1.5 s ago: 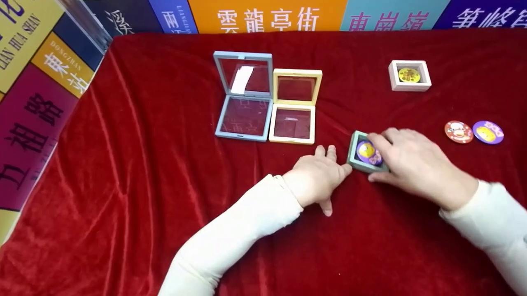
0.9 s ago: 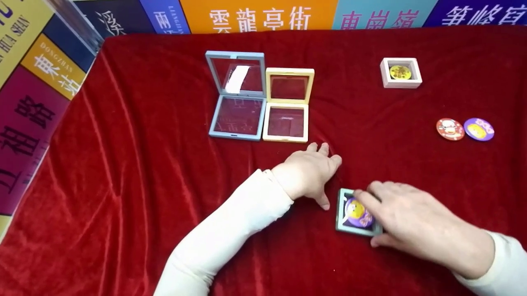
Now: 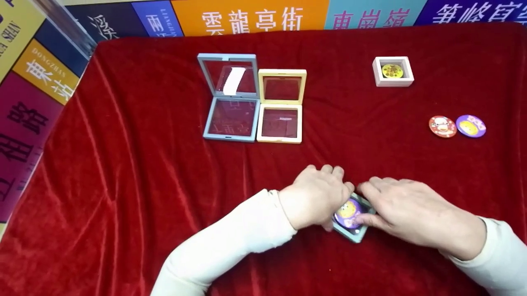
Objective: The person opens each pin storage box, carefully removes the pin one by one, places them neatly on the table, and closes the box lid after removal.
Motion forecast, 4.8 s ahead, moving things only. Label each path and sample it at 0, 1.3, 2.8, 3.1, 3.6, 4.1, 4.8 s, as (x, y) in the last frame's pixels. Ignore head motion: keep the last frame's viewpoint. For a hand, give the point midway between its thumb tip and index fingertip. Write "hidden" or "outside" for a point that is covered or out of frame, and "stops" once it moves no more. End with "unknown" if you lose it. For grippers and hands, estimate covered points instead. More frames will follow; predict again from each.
small green display box: (351, 216) (347, 212) (356, 188) (365, 189) (360, 191) (361, 190) (364, 191)
left hand: (342, 205) (343, 211) (363, 178) (362, 191) stops
right hand: (363, 208) (367, 232) (377, 180) (379, 179) (372, 192) (377, 197) (377, 195)

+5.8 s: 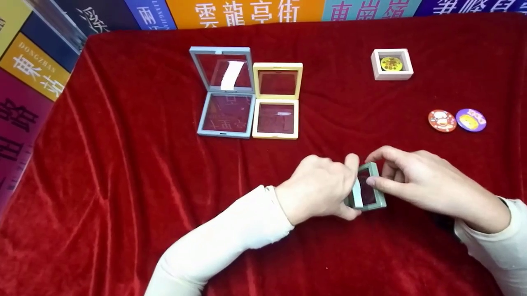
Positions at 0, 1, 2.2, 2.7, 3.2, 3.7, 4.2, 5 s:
small green display box: (366, 188) (368, 194) (367, 190) (375, 194) (375, 194) (376, 194) (375, 194) (358, 192)
purple pin with yellow face: hidden (369, 194) (375, 190) (410, 162) (484, 139) (482, 143) (484, 143) (487, 145)
left hand: (354, 188) (355, 188) (369, 182) (367, 184) (368, 183) (368, 183) (369, 182) (337, 169)
right hand: (371, 171) (392, 185) (379, 191) (411, 160) (486, 135) (483, 140) (449, 132) (383, 214)

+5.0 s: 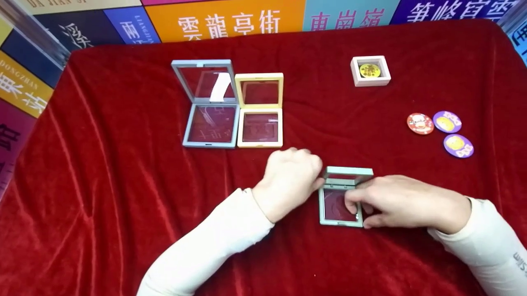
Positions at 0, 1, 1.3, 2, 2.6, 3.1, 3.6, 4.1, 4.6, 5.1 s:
small green display box: (343, 197) (336, 172) (333, 169) (321, 149) (312, 132) (311, 126) (301, 114) stops
left hand: (321, 175) (333, 211) (333, 209) (334, 181) (318, 165) (318, 156) (312, 146) (311, 146) (327, 198) (326, 200)
right hand: (367, 217) (351, 180) (348, 171) (351, 175) (351, 176) (350, 176) (350, 176) (351, 177) (368, 130) (387, 62)

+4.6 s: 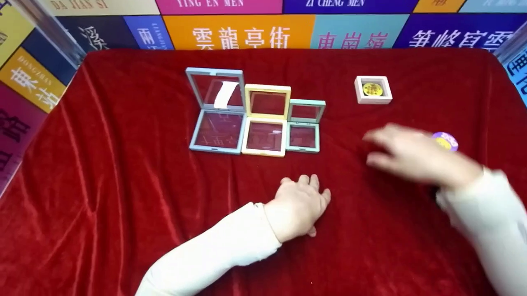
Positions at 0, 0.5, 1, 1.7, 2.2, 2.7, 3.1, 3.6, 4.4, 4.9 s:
small white display box: (373, 90) (373, 90) (372, 90) (358, 104) (348, 148) (342, 177) (337, 191) (336, 191) (345, 188) (342, 191)
yellow patterned pin: (372, 90) (372, 90) (373, 90) (359, 104) (348, 148) (341, 177) (335, 191) (334, 191) (339, 191) hidden
left hand: (326, 209) (325, 210) (324, 210) (325, 211) (324, 212) (323, 205) (333, 189) (330, 190) (341, 183) (341, 194)
right hand: (369, 145) (389, 83) (379, 88) (366, 103) (357, 146) (349, 176) (340, 187) (344, 189) (347, 176) (344, 171)

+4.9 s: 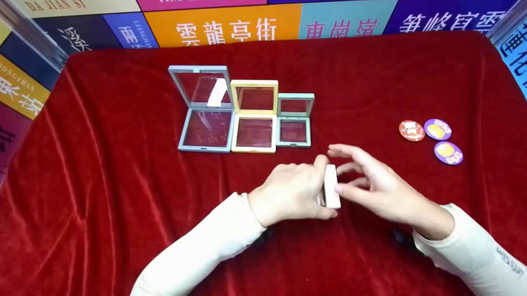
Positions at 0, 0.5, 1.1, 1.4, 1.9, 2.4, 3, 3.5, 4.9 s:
small white display box: (330, 187) (330, 188) (330, 188) (330, 188) (329, 189) (330, 189) (333, 189) (336, 191) (342, 196)
right hand: (335, 165) (332, 181) (330, 177) (333, 170) (334, 187) (336, 186) (344, 188) (350, 188) (372, 203)

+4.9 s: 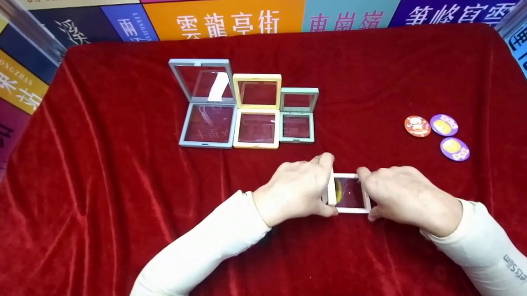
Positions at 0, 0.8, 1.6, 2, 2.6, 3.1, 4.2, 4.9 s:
yellow patterned pin: (338, 192) (348, 192) (351, 190) (358, 184) (453, 136) (457, 136) (425, 147) (426, 148)
right hand: (377, 199) (353, 194) (359, 191) (369, 183) (455, 133) (457, 132) (432, 152) (430, 149)

